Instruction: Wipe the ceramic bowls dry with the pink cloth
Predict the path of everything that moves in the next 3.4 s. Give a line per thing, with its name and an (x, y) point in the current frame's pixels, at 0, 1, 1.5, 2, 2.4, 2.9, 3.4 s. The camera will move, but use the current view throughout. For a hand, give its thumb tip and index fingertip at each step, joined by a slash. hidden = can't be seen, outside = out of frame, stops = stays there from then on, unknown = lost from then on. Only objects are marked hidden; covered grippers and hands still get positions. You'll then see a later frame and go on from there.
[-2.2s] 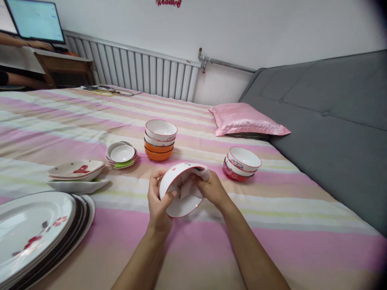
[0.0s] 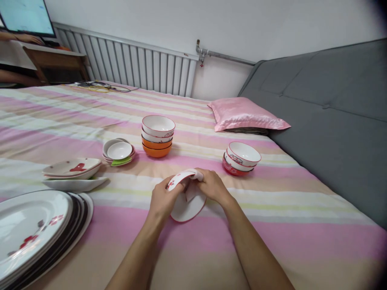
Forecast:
white ceramic bowl with red rim and flowers: (186, 197) (188, 208) (189, 205) (188, 197) (182, 192) (184, 190) (184, 186)
pale pink cloth: (194, 182) (191, 186) (192, 185) (193, 183) (193, 178) (198, 171) (193, 176)
left hand: (184, 183)/(184, 178) (187, 185)/(188, 183) (185, 185)/(185, 182) (182, 181)/(181, 177) (174, 177)/(172, 177) (178, 177)/(177, 178) (187, 179)/(181, 174)
right hand: (199, 182)/(189, 179) (197, 187)/(178, 178) (197, 186)/(186, 183) (197, 179)/(190, 178) (196, 173)/(193, 175) (204, 169)/(204, 163) (192, 179)/(194, 172)

